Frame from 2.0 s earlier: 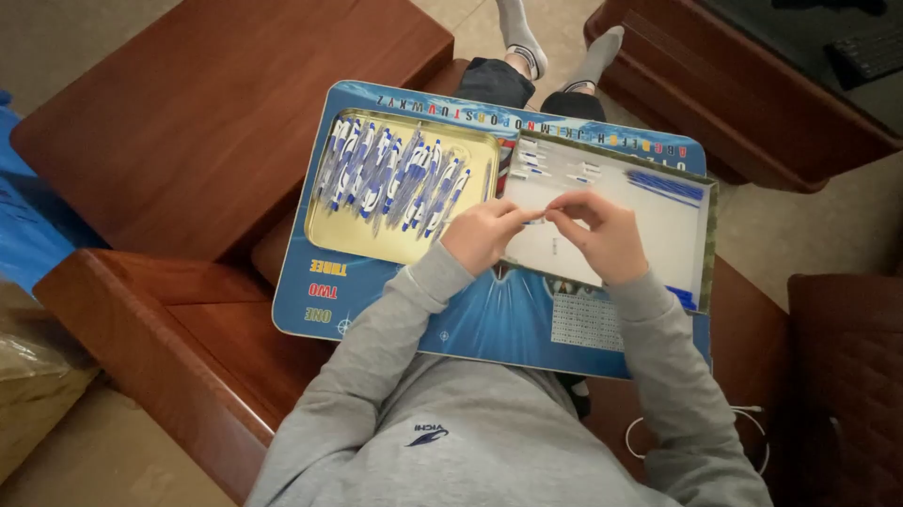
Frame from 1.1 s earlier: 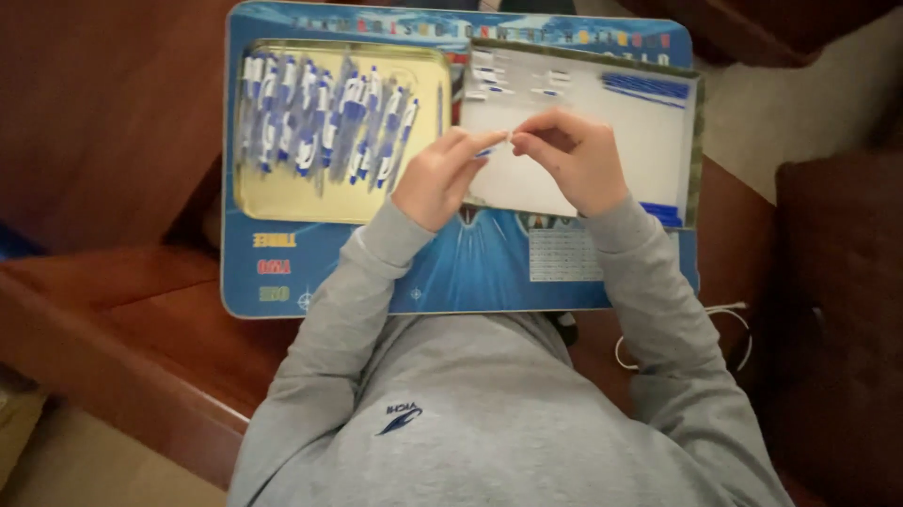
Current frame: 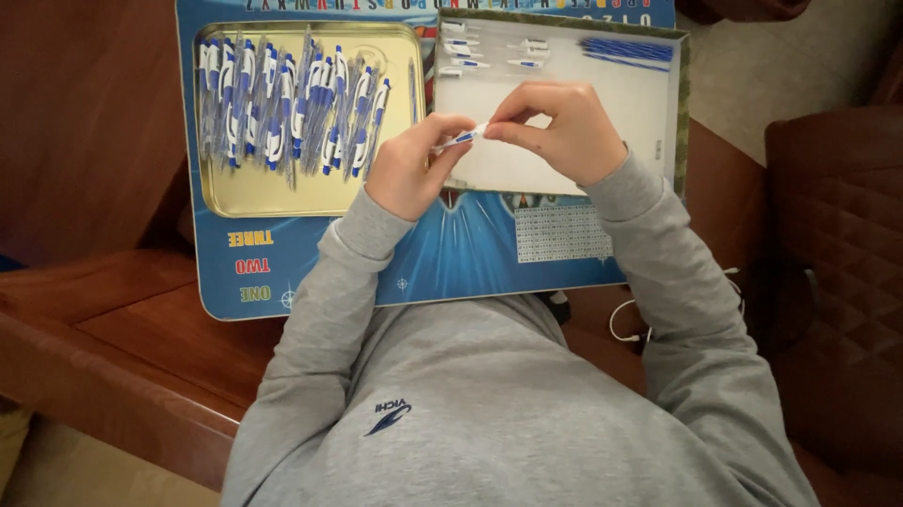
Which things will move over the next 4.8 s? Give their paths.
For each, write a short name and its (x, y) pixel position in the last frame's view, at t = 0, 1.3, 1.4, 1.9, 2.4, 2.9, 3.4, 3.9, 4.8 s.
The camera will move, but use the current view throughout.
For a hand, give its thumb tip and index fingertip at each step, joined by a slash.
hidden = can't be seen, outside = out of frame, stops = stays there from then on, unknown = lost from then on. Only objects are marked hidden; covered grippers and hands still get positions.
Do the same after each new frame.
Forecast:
clear pen barrel with white and blue clip: (456, 139) (455, 134) (455, 136) (451, 134) (438, 145) (447, 164) (448, 168) (447, 170) (425, 137)
thin blue ink refill: hidden hidden hidden (591, 89) (535, 117) (521, 161) (522, 164) (524, 162) hidden
left hand: (466, 143)/(472, 125) (465, 143)/(467, 117) (466, 143)/(470, 120) (458, 142)/(467, 118) (461, 147)/(470, 124) (480, 158)/(482, 151) (485, 162)/(486, 156) (487, 162)/(484, 155) (448, 131)/(445, 113)
right hand: (486, 131)/(492, 120) (617, 98)/(626, 65) (616, 95)/(626, 68) (605, 82)/(609, 84) (539, 126)/(541, 112) (527, 155)/(523, 157) (523, 163)/(521, 158) (525, 165)/(521, 153) (467, 139)/(464, 91)

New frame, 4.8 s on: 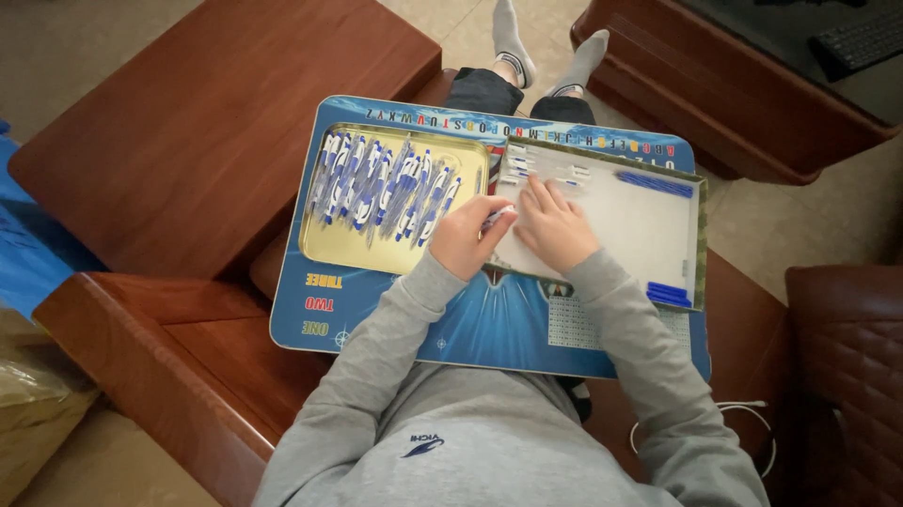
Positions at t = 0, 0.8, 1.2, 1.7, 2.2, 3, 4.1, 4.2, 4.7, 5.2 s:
clear pen barrel with white and blue clip: (492, 218) (496, 218) (497, 219) (497, 219) (499, 218) (500, 221) (458, 206) (457, 206) (464, 212) (476, 206)
left hand: (511, 216)/(511, 203) (514, 215)/(513, 206) (514, 217)/(516, 206) (516, 220)/(517, 209) (515, 217)/(517, 209) (518, 220)/(519, 211) (456, 172)/(469, 161) (447, 171)/(465, 162) (465, 176)/(478, 170) (498, 194)/(499, 182)
right hand: (518, 230)/(521, 194) (521, 226)/(528, 193) (521, 228)/(527, 194) (523, 229)/(527, 196) (522, 229)/(527, 194) (522, 228)/(526, 197) (572, 252)/(582, 250) (610, 258)/(624, 260) (646, 289)/(652, 285) (639, 267)/(647, 261)

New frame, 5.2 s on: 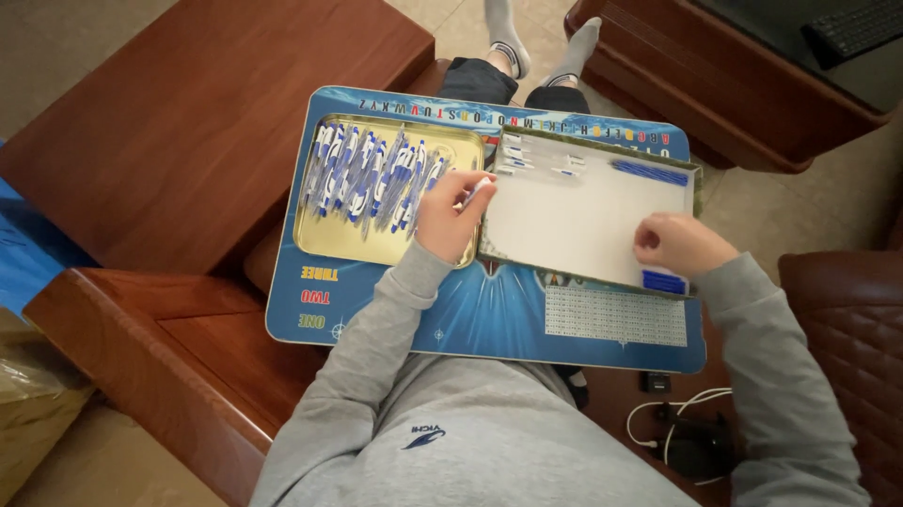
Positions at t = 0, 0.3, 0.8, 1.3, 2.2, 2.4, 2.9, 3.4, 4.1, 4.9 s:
clear pen barrel with white and blue clip: (468, 196) (488, 212) (496, 229) (494, 227) (495, 227) (494, 225) (476, 215) (468, 207) hidden hidden
blue pen plunger: hidden hidden (552, 221) (548, 222) (532, 219) hidden hidden hidden hidden hidden
left hand: (490, 184)/(491, 171) (516, 211)/(519, 192) (536, 233)/(540, 221) (530, 231)/(535, 220) (531, 232)/(533, 218) (530, 228)/(531, 214) (482, 191)/(493, 198) (467, 183)/(480, 189) (332, 123)/(348, 118) (335, 159)/(322, 160)
right hand: (633, 256)/(641, 250) (596, 207)/(593, 183) (569, 214)/(575, 208) (552, 225)/(561, 206) (538, 232)/(530, 213) (538, 236)/(528, 214) (541, 236)/(535, 203) (541, 236)/(532, 206) (539, 234)/(526, 215) (602, 212)/(594, 188)

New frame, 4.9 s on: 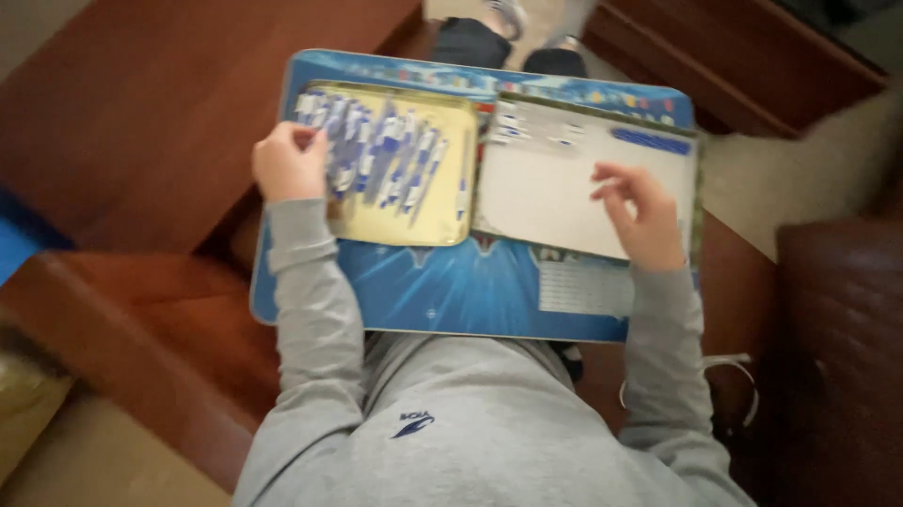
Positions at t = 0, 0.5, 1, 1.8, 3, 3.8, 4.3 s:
clear pen barrel with white and blue clip: (553, 139) (553, 139) (553, 139) (485, 186) (489, 168) (499, 183) (500, 186)
left hand: (324, 135)/(311, 136) (337, 139)/(323, 142) (359, 128)/(352, 135) (505, 194)/(513, 190) (499, 186)/(479, 195) (501, 191)/(505, 178) (502, 192)/(508, 181)
right hand: (609, 191)/(601, 165) (651, 222)/(654, 214) (578, 176)/(577, 152) (511, 223)/(511, 209) (483, 216)/(492, 198) (529, 178)/(530, 160) (535, 180)/(533, 172)

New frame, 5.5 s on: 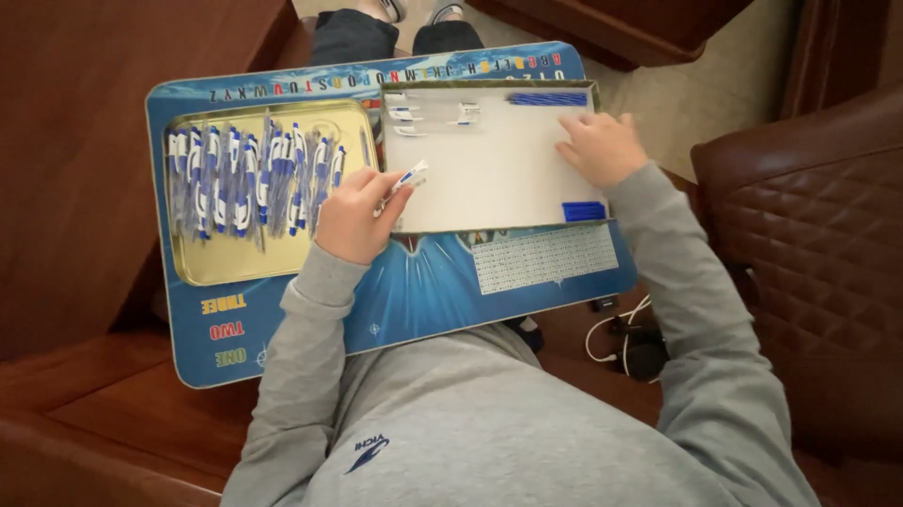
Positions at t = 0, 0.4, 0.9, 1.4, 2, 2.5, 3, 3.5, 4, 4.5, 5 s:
clear pen barrel with white and blue clip: (399, 184) (404, 185) (404, 185) (391, 187) (395, 200) (402, 210) (384, 189) (387, 190) (395, 200) (406, 209) (403, 211)
thin blue ink refill: hidden hidden (544, 115) (505, 155) (452, 191) (449, 201) hidden hidden hidden hidden hidden
blue pen plunger: hidden hidden hidden hidden hidden hidden hidden hidden (498, 165) (446, 191) (444, 193)
left hand: (410, 190)/(406, 181) (411, 191)/(407, 182) (407, 191)/(409, 178) (399, 195)/(420, 169) (417, 198)/(419, 189) (429, 205)/(428, 193) (410, 188)/(405, 174) (410, 187)/(407, 178) (420, 196)/(414, 184) (439, 206)/(436, 192) (438, 205)/(437, 190)
right hand: (559, 146)/(558, 121) (511, 143)/(537, 108) (523, 139)/(536, 117) (505, 155)/(509, 150) (458, 194)/(450, 190) (444, 219)/(430, 195) (582, 185)/(584, 183) (569, 205)/(574, 204) (495, 180)/(497, 152) (452, 187)/(461, 175) (458, 187)/(466, 177)

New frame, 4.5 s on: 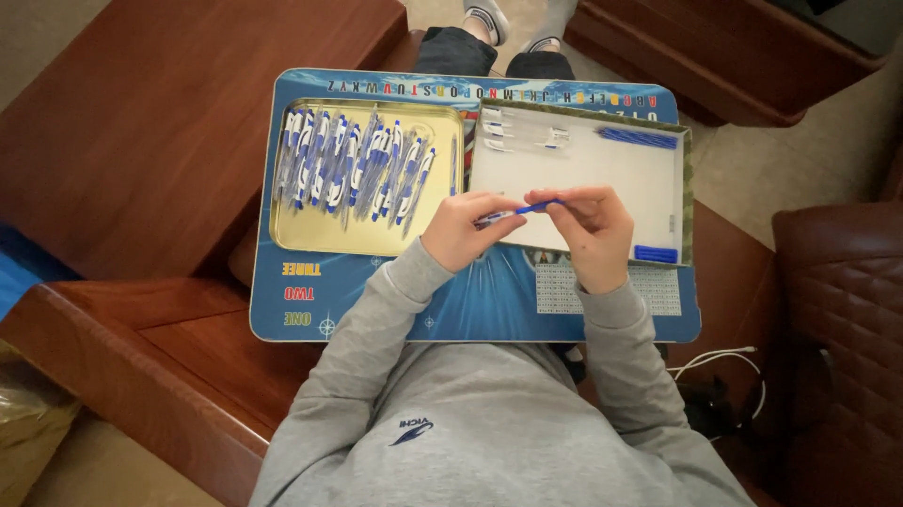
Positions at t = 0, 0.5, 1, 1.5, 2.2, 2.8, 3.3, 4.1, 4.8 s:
clear pen barrel with white and blue clip: (492, 217) (490, 218) (489, 217) (488, 216) (411, 162) (270, 143) hidden hidden hidden
clear pen barrel with white and blue clip: (506, 146) (506, 146) (506, 146) (506, 146) (506, 146) (506, 146) (506, 146) (506, 146) (502, 189)
left hand: (524, 220)/(524, 206) (524, 218)/(526, 204) (519, 214)/(521, 203) (519, 213)/(522, 206) (414, 156)/(421, 149) (265, 145)/(259, 148) (290, 165)/(276, 167) (480, 193)/(478, 193) (503, 203)/(501, 181)
right hand: (545, 203)/(556, 194) (548, 205)/(559, 197) (538, 209)/(541, 202) (525, 211)/(526, 203) (595, 194)/(582, 171) (584, 195)/(576, 173) (600, 195)/(598, 176) (569, 169)/(578, 153) (546, 214)/(541, 205)

